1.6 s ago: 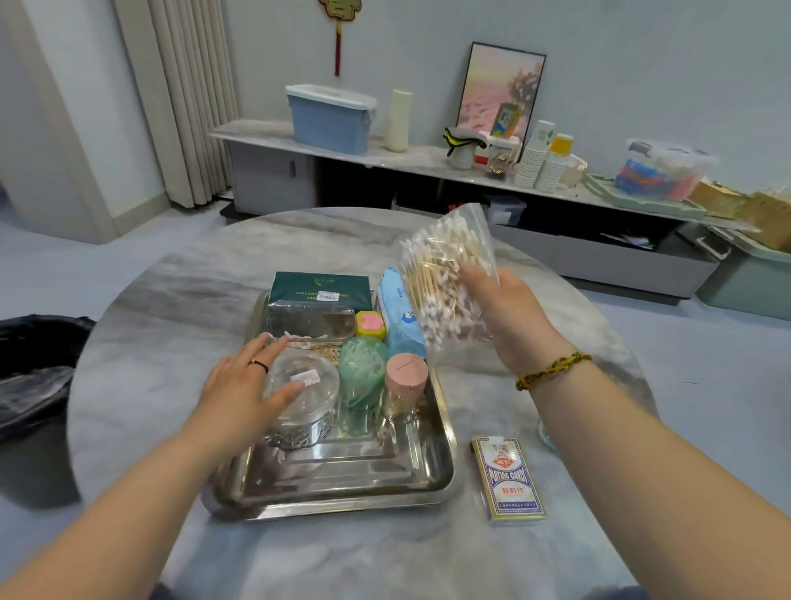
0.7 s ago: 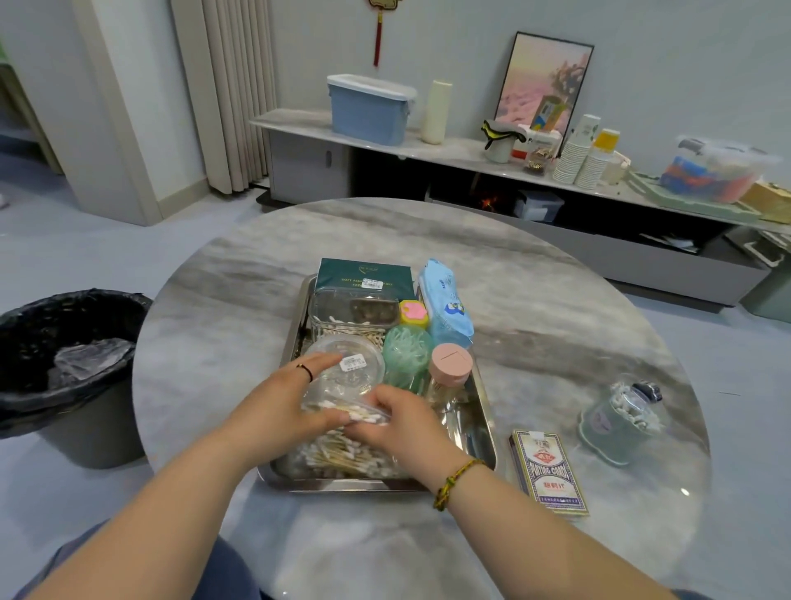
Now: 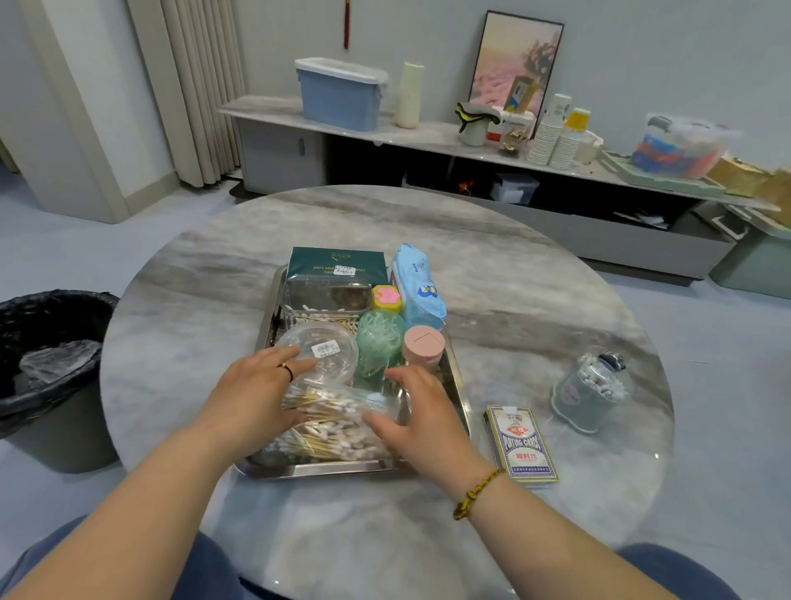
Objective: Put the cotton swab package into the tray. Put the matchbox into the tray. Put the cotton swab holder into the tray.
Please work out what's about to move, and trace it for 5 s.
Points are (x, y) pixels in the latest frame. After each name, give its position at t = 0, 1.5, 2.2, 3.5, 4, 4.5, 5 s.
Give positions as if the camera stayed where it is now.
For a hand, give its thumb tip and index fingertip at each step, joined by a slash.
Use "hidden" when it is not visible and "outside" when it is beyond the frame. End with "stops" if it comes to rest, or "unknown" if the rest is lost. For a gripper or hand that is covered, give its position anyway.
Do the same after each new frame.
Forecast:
blue and white matchbox-style card box: (520, 443) (474, 384) (407, 427) stops
green cotton swab holder with clear lid: (591, 391) (591, 391) (591, 391) (617, 389) (607, 381) (537, 341) (402, 358)
left hand: (317, 401)/(325, 338) (355, 402)/(341, 404) (351, 403)/(344, 398) (388, 409)/(354, 392) (385, 412)/(355, 399) (374, 422)/(371, 369) (343, 390)/(330, 334)
right hand: (362, 405)/(379, 362) (450, 406)/(472, 346) (401, 440)/(377, 397) (562, 393)/(645, 372) (563, 399)/(590, 388) (484, 373)/(506, 341) (380, 398)/(393, 343)

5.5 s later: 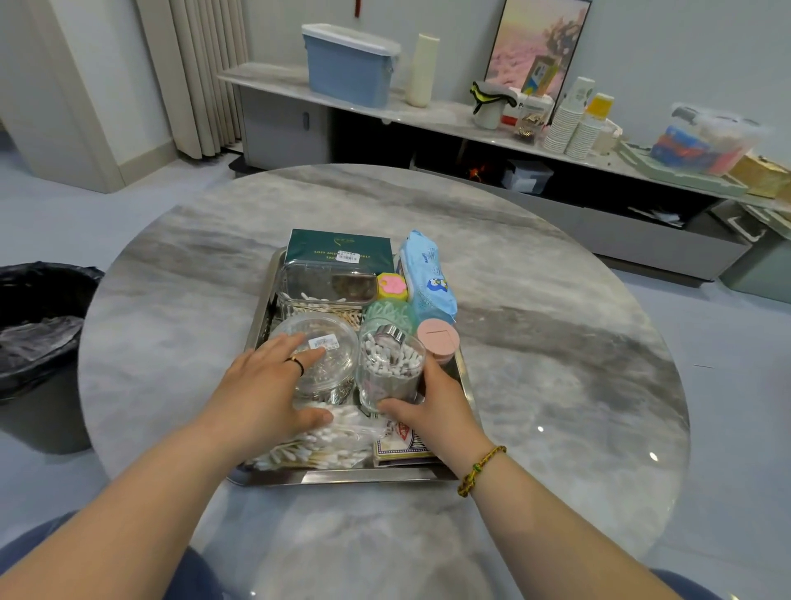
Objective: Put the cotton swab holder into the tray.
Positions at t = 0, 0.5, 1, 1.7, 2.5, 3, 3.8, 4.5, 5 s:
clear bag of cotton swabs: (316, 440) (304, 429) (307, 434) (286, 424) (286, 424) (286, 424) (286, 424) (286, 435) (385, 425)
blue and white matchbox-style card box: (405, 442) (405, 442) (405, 442) (417, 434) (401, 377) (337, 337) (313, 336) (264, 347) (277, 369)
green cotton swab holder with clear lid: (391, 367) (400, 363) (411, 362) (467, 368) (505, 356) (419, 386) (393, 376) stops
left hand: (341, 401)/(332, 327) (385, 442)/(363, 432) (357, 408)/(361, 387) (407, 438)/(389, 399) (397, 380)/(390, 370) (339, 341)/(332, 333) (311, 339)/(303, 334) (263, 355)/(253, 345) (275, 381)/(278, 361)
right hand: (375, 400)/(392, 339) (383, 396)/(399, 339) (391, 395)/(408, 341) (441, 406)/(475, 362) (477, 397)/(494, 349) (393, 419)/(415, 368) (375, 407)/(410, 389) (341, 410)/(336, 398) (432, 400)/(423, 389)

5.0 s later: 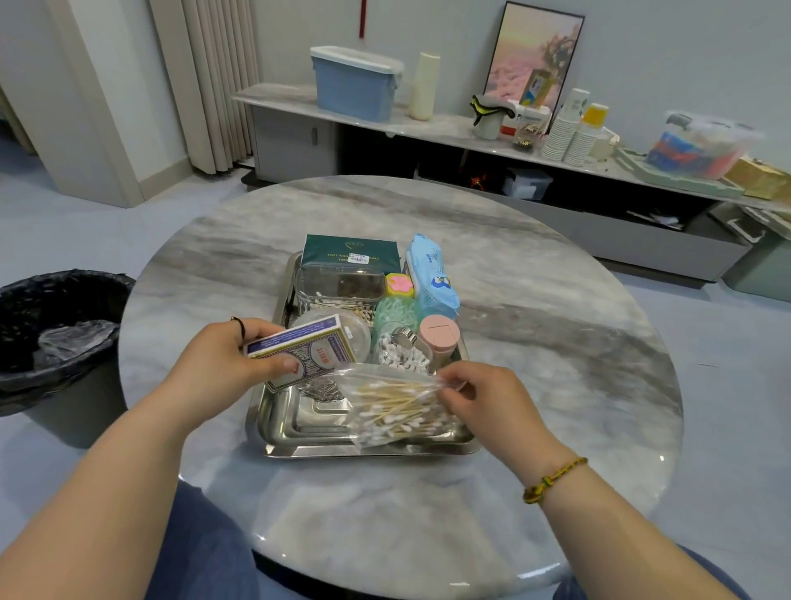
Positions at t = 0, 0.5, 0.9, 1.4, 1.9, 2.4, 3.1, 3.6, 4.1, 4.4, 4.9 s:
clear bag of cotton swabs: (395, 405) (405, 410) (399, 411) (402, 410) (410, 409) (415, 409) (464, 398) (576, 373) (621, 351) (631, 350) (636, 353)
blue and white matchbox-style card box: (300, 353) (310, 381) (313, 390) (318, 402) (325, 398) (325, 399) (382, 391) (503, 359) (554, 335) (563, 334) (568, 335)
green cotton swab holder with clear lid: (402, 356) (402, 356) (402, 356) (402, 356) (402, 356) (402, 356) (456, 343) (571, 326) (616, 310) (625, 309) (629, 311)
stainless steel tray with toiletries: (365, 355) (365, 355) (365, 355) (365, 355) (365, 355) (370, 356) (421, 351) (536, 331) (583, 313) (593, 312) (599, 313)
left hand: (298, 363)/(302, 344) (312, 387)/(313, 370) (308, 398)/(312, 381) (309, 403)/(310, 374) (312, 402)/(303, 373) (320, 386)/(263, 343) (329, 397)/(354, 359) (460, 352)/(467, 329) (514, 328)/(523, 305) (525, 324)/(530, 301) (526, 324)/(536, 309)
right hand: (437, 381)/(429, 372) (425, 427)/(442, 372) (401, 447)/(419, 364) (399, 417)/(420, 332) (408, 420)/(438, 342) (475, 394)/(494, 372) (516, 406)/(512, 387) (627, 392)/(621, 369) (669, 363)/(666, 347) (683, 365)/(681, 350) (689, 368)/(689, 355)

